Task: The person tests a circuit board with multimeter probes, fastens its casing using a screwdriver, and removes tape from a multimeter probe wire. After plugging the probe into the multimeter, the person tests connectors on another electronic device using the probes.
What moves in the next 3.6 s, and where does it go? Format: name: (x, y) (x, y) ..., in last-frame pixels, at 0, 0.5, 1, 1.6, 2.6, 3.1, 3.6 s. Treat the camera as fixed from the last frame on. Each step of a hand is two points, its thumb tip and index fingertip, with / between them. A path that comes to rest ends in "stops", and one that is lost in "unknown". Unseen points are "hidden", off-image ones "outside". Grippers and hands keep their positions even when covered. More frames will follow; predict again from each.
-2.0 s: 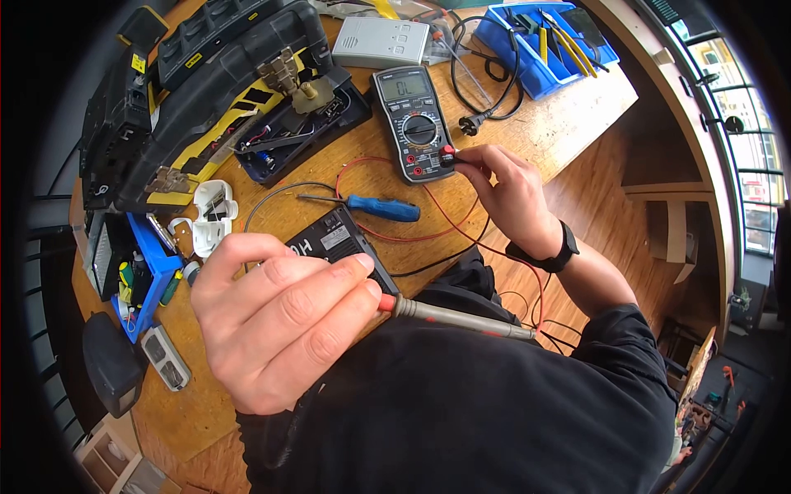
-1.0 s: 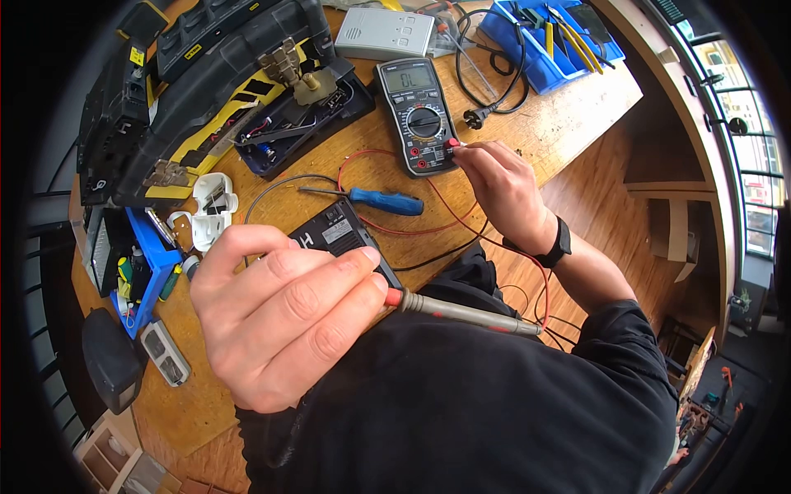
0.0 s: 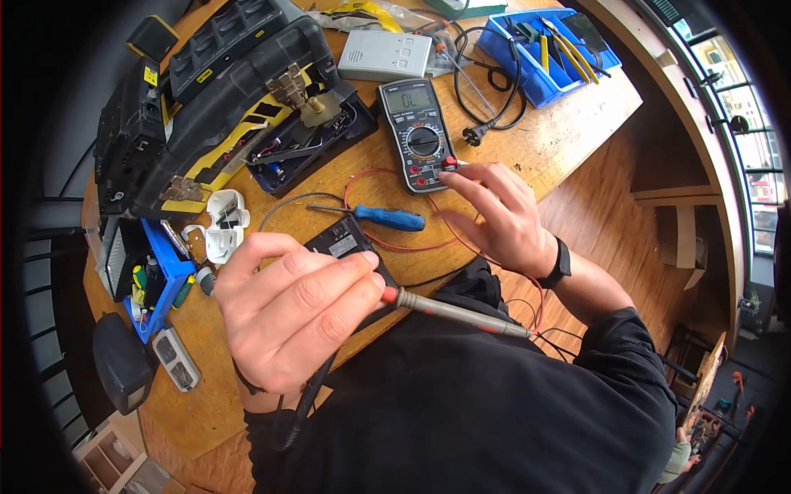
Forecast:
red test lead with probe: (447, 311) (402, 265) (409, 261) (442, 287) (436, 295) stops
black test lead with probe: (309, 395) (303, 366) (313, 345) (305, 368) (306, 374) hidden hidden
left hand: (384, 296)/(377, 280) (383, 288)/(383, 253) (388, 263)/(379, 229) (379, 264)/(376, 251) (380, 272)/(377, 260) unknown
right hand: (450, 202)/(453, 173) (415, 301)/(416, 268) (419, 296)/(425, 268) (484, 160)/(487, 144) (460, 166)/(470, 177) stops

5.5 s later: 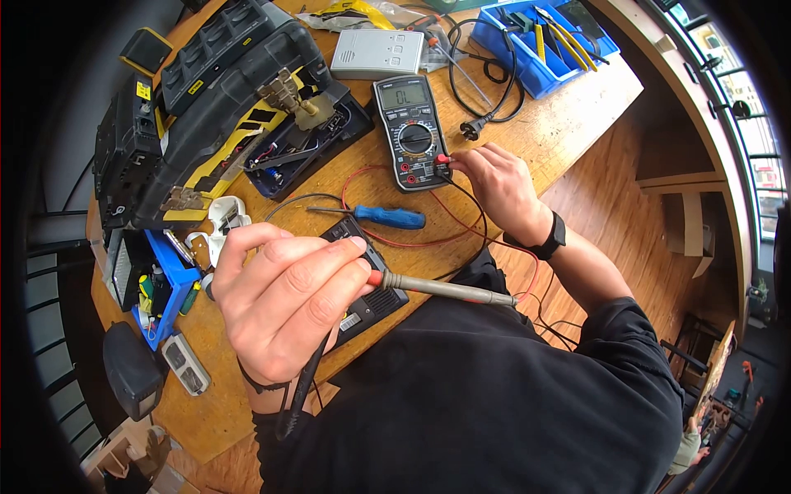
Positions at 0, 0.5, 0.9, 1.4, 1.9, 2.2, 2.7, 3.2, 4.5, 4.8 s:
grey digital multimeter: (412, 132) (412, 132) (412, 132) (412, 132) (412, 132) (412, 132) (408, 107) hidden (325, 286) (350, 290)
red test lead with probe: (435, 288) (353, 253) (222, 308) (227, 316) (227, 316) (227, 316) (227, 316) hidden (235, 279) (235, 279)
black test lead with probe: (307, 373) (290, 346) (217, 333) stops
black monitor marked HQ: (363, 296) (363, 296) (363, 296) (363, 296) (363, 296) (363, 296) (363, 296) (363, 296) (412, 175) (416, 177)
left hand: (371, 274)/(365, 262) (255, 268)/(225, 266) (191, 317)/(183, 312) (299, 381)/(265, 365) (342, 354)/(284, 336) (418, 186)/(363, 150) (444, 140)/(373, 97) unknown
right hand: (453, 167)/(459, 160) (494, 160)/(472, 132) (410, 207)/(391, 188) (421, 303)/(396, 277) (419, 127)/(427, 101) (453, 118)/(458, 106) (463, 100)/(455, 83) unknown

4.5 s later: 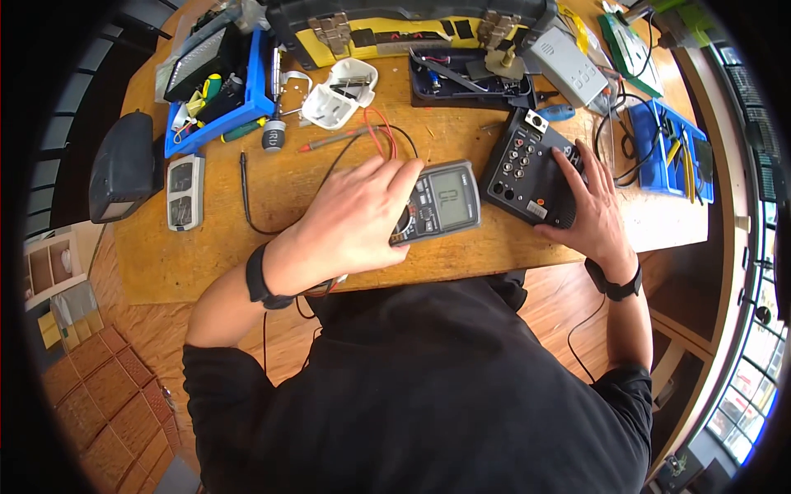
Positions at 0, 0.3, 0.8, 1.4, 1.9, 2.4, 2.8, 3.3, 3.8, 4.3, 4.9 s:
grey digital multimeter: (426, 205) (460, 223) (488, 280) (686, 246) (711, 244) (709, 245) (703, 216) (674, 216) (465, 231) (433, 226) (439, 217)
red test lead with probe: (358, 132) (358, 132) (358, 132) (358, 132) (369, 149) (339, 168) (270, 65) (216, 122) (233, 136) (279, 228) (279, 206)
black test lead with probe: (245, 183) (245, 183) (245, 183) (245, 183) (245, 183) (245, 183) (245, 183) (192, 240) (191, 216) (235, 183) (228, 166)
piece of white tape: hidden hidden (422, 334) (657, 343) (700, 324) (701, 323) (703, 285) (666, 309) (403, 286) (385, 247) (385, 247)
left hand: (398, 241)/(417, 164) (425, 256)/(456, 181) (424, 267)/(429, 202) (424, 223)/(449, 176) (340, 160)/(339, 150) (305, 169)/(309, 158) (216, 186)/(205, 190) (170, 215)/(163, 222) (190, 219)/(178, 219) (221, 198)/(224, 175) (360, 242)/(358, 216)
right hand: (549, 226)/(559, 151) (495, 279)/(515, 179) (518, 298)/(535, 232) (680, 277)/(716, 242) (663, 288)/(709, 255) (663, 293)/(715, 259) (673, 275)/(722, 238) (638, 287)/(706, 223) (478, 281)/(512, 203) (459, 259)/(476, 198) (462, 265)/(482, 193)

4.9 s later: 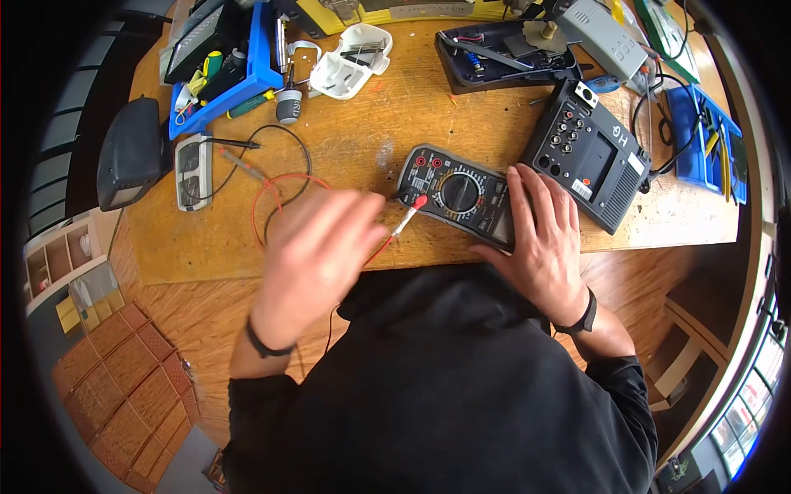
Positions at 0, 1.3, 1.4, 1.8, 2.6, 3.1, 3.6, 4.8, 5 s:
red test lead with probe: (278, 185) (316, 179) (318, 178) (344, 219) (427, 216) (429, 211) (436, 208) (448, 225) (455, 230)
piece of white tape: (404, 221) hidden hidden (345, 258) (444, 207) (444, 204) (444, 204) (440, 232) (443, 239)
left hand: (371, 223)/(368, 195) (421, 222)/(424, 212) (419, 223)/(422, 211) (343, 230)/(332, 205) (424, 222)/(422, 189) (427, 211)/(429, 197) (424, 211)/(421, 192) (427, 240)/(436, 238) (425, 249)/(441, 256)
right hand: (486, 248)/(511, 170) (467, 236)/(465, 173) (467, 231)/(463, 173) (462, 243)/(460, 175) (484, 188)/(467, 179) (485, 189)/(470, 184) (456, 222)/(459, 188) (489, 196)/(473, 214) (496, 181)/(474, 214)

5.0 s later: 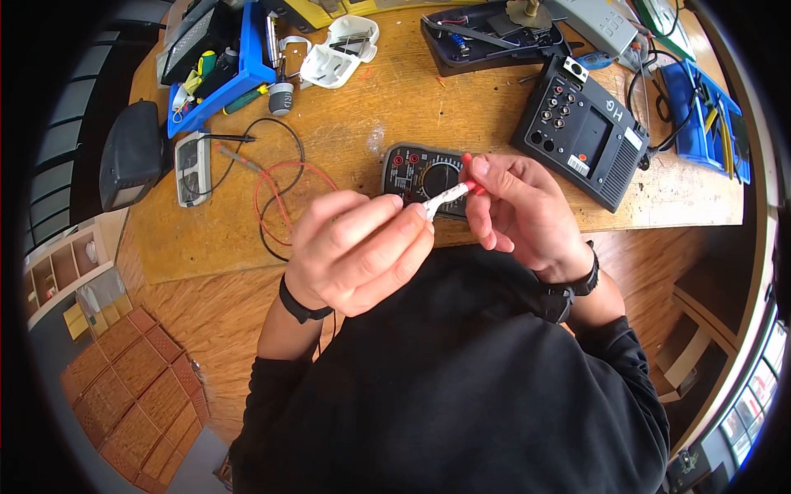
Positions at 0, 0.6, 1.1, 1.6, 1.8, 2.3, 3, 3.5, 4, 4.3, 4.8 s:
red test lead with probe: (439, 200) (423, 192) (392, 190) (419, 197) (401, 256) (410, 264) (446, 216) (429, 218) (437, 206) stops
piece of white tape: (428, 210) (418, 192) (444, 255) (403, 215) (409, 168) (427, 158) (424, 150) stops
left hand: (412, 224)/(427, 228) (402, 190)/(402, 184) (434, 278)/(445, 287) (388, 211)/(384, 201) (392, 172)/(390, 168) (421, 159)/(420, 149) (418, 215)/(417, 186) (422, 225)/(418, 211) (409, 211)/(411, 200) stops
right hand: (481, 151)/(461, 187) (438, 206)/(447, 188) (449, 176)/(447, 184) (452, 192)/(451, 192) (452, 241)/(452, 231) (464, 257)/(466, 244) (469, 218)/(467, 199) (458, 220)/(465, 200) (458, 216)/(458, 183) (463, 205)/(456, 186) (475, 203)/(464, 172)

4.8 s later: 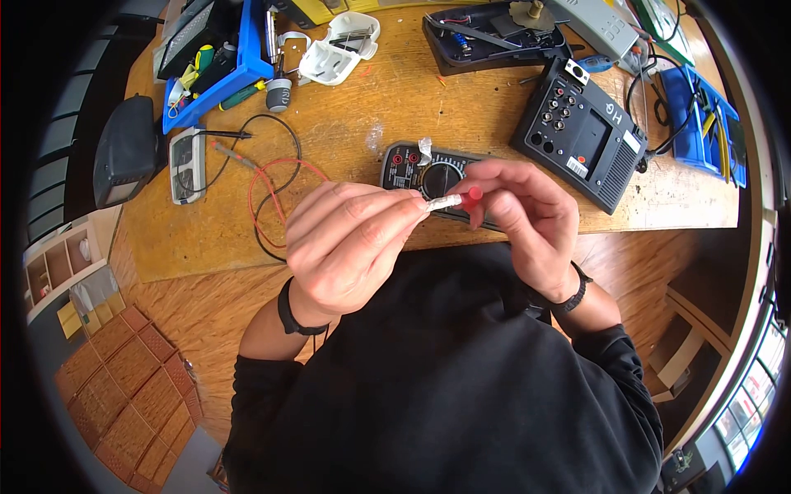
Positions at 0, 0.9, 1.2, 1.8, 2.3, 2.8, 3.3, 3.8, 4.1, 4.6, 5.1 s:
red test lead with probe: (440, 203) (448, 213) (448, 209) (459, 207) (449, 206) (450, 204) (452, 201) (440, 205) (440, 210) (444, 218) (446, 218)
left hand: (417, 209)/(417, 197) (411, 216)/(424, 206) (418, 216)/(430, 198) (423, 214)/(441, 199) (419, 206)/(427, 194) (421, 199)/(426, 196) (418, 200)/(423, 192) (414, 207)/(410, 189) (415, 210)/(410, 197) (432, 225)/(427, 195) (436, 224)/(427, 197)
right hand: (477, 204)/(467, 173) (478, 208)/(466, 185) (470, 216)/(463, 194) (459, 224)/(458, 205) (447, 227)/(454, 209) (455, 223)/(454, 204) (461, 213)/(454, 199) (457, 215)/(455, 196) (453, 215)/(452, 197) (450, 223)/(452, 208) (454, 219)/(455, 205)

